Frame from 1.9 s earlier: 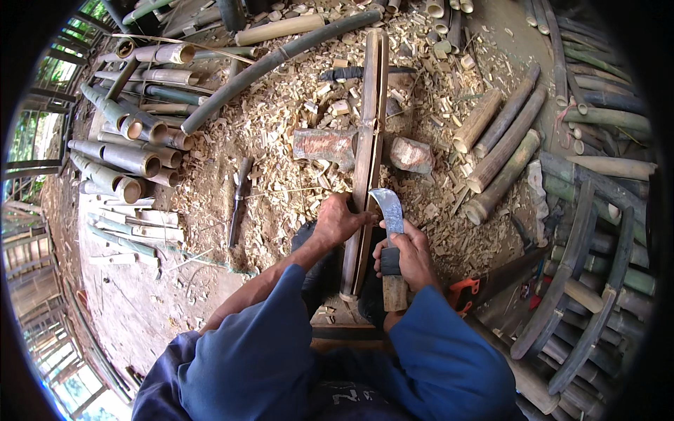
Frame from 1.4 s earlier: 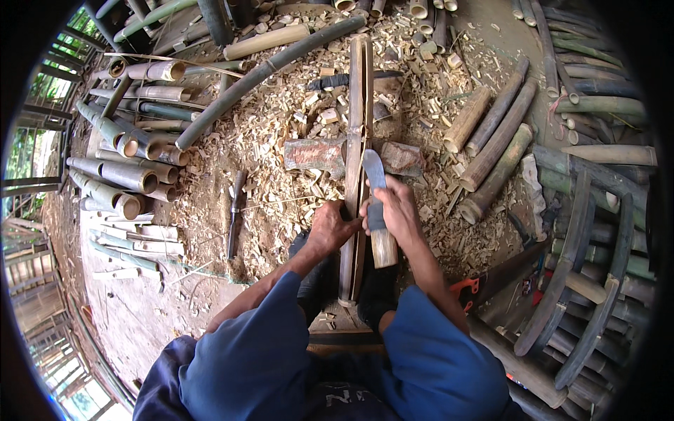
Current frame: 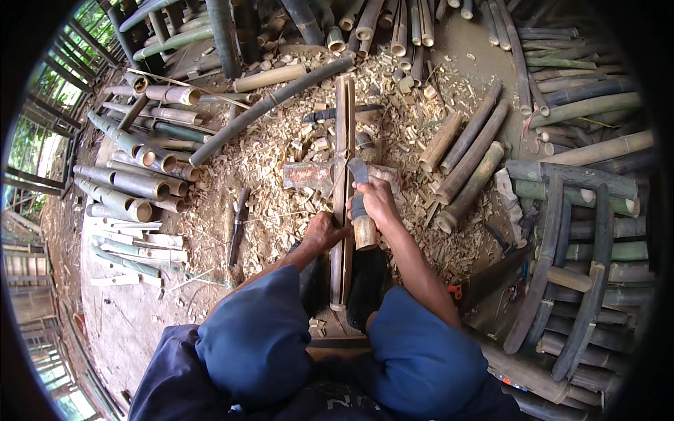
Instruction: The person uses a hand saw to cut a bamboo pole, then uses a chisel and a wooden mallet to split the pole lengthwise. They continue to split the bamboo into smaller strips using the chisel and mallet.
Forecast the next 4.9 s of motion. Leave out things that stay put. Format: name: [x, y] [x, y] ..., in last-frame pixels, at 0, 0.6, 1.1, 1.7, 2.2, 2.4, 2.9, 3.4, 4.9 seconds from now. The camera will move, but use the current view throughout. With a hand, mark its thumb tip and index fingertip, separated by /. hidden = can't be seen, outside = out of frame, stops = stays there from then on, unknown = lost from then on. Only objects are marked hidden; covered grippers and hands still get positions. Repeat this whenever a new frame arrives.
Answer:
curved knife with wrapped wooden handle: [361, 201] [356, 199] [371, 199] [366, 196] [363, 191] [362, 175] [362, 143] [370, 104] [358, 230]
right hand: [357, 182]/[353, 181] [351, 180]/[346, 178] [371, 180]/[363, 178] [364, 176]/[357, 176] [363, 173]/[355, 173] [362, 157]/[357, 158] [363, 124]/[357, 127] [367, 91]/[364, 94] [351, 232]/[364, 208]

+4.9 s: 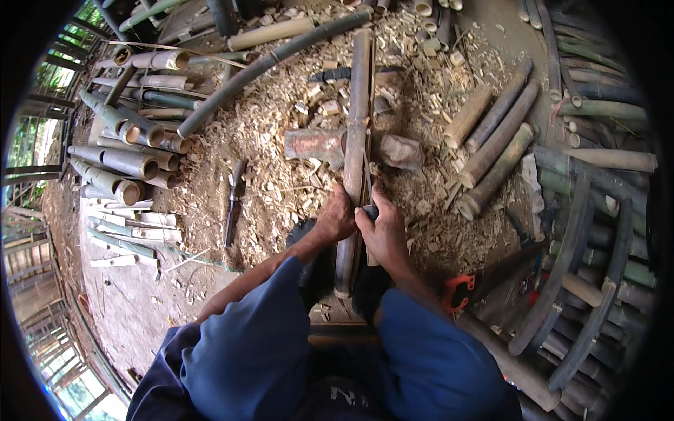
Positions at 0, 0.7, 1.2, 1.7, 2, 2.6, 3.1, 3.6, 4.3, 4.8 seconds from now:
split brown bamboo pole: [356, 161] [352, 158] [334, 155] [346, 177] stops
curved knife with wrapped wooden handle: [370, 210] [372, 189] [363, 143] [373, 212] [368, 209] [371, 189] [365, 202] [361, 188] [384, 190] [382, 204]
left hand: [366, 211]/[344, 193] [365, 210]/[340, 195] [350, 206]/[329, 186] [355, 216]/[342, 202] [359, 210]/[336, 193] [364, 209]/[338, 194] [364, 211]/[341, 196] [362, 212]/[344, 194] [358, 216]/[350, 193] [355, 216]/[351, 194]
right hand: [360, 212]/[377, 184] [362, 187]/[377, 158] [353, 146]/[354, 134] [361, 218]/[377, 192] [364, 218]/[374, 181] [356, 193]/[368, 172] [361, 211]/[370, 173] [351, 189]/[370, 158] [375, 192]/[374, 183] [370, 207]/[378, 195]

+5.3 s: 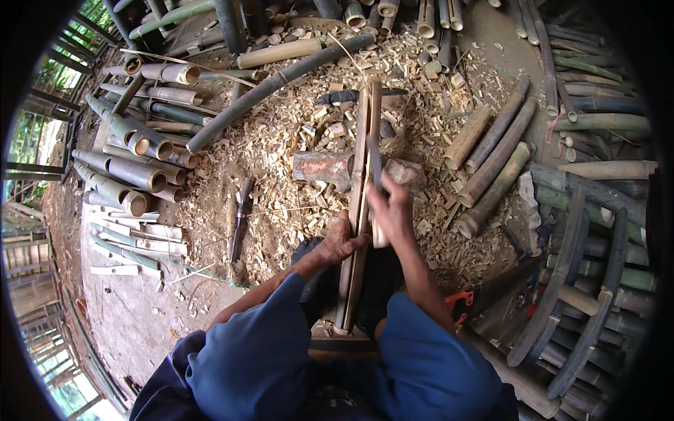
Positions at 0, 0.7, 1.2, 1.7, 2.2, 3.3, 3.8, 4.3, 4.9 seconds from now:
split brown bamboo pole: [361, 198] [359, 202] [358, 204] [353, 202] [359, 200] [356, 204] [361, 205] [394, 89] [362, 130]
curved knife with wrapped wooden handle: [377, 193] [386, 230] [381, 226] [382, 200] [389, 168] [416, 213] [390, 140] [437, 252] [474, 284]
left hand: [369, 241]/[354, 217] [369, 225]/[351, 204] [372, 227]/[344, 217] [366, 226]/[343, 213] [365, 230]/[360, 217] [372, 221]/[342, 204] [377, 223]/[348, 203] [420, 94]/[392, 67] [363, 141]/[373, 153]
right hand: [367, 187]/[372, 176] [383, 226]/[378, 209] [374, 216]/[373, 214] [376, 194]/[376, 188] [381, 167]/[389, 153] [414, 206]/[410, 205] [387, 125]/[383, 126] [424, 260]/[448, 240] [594, 392]/[614, 348]

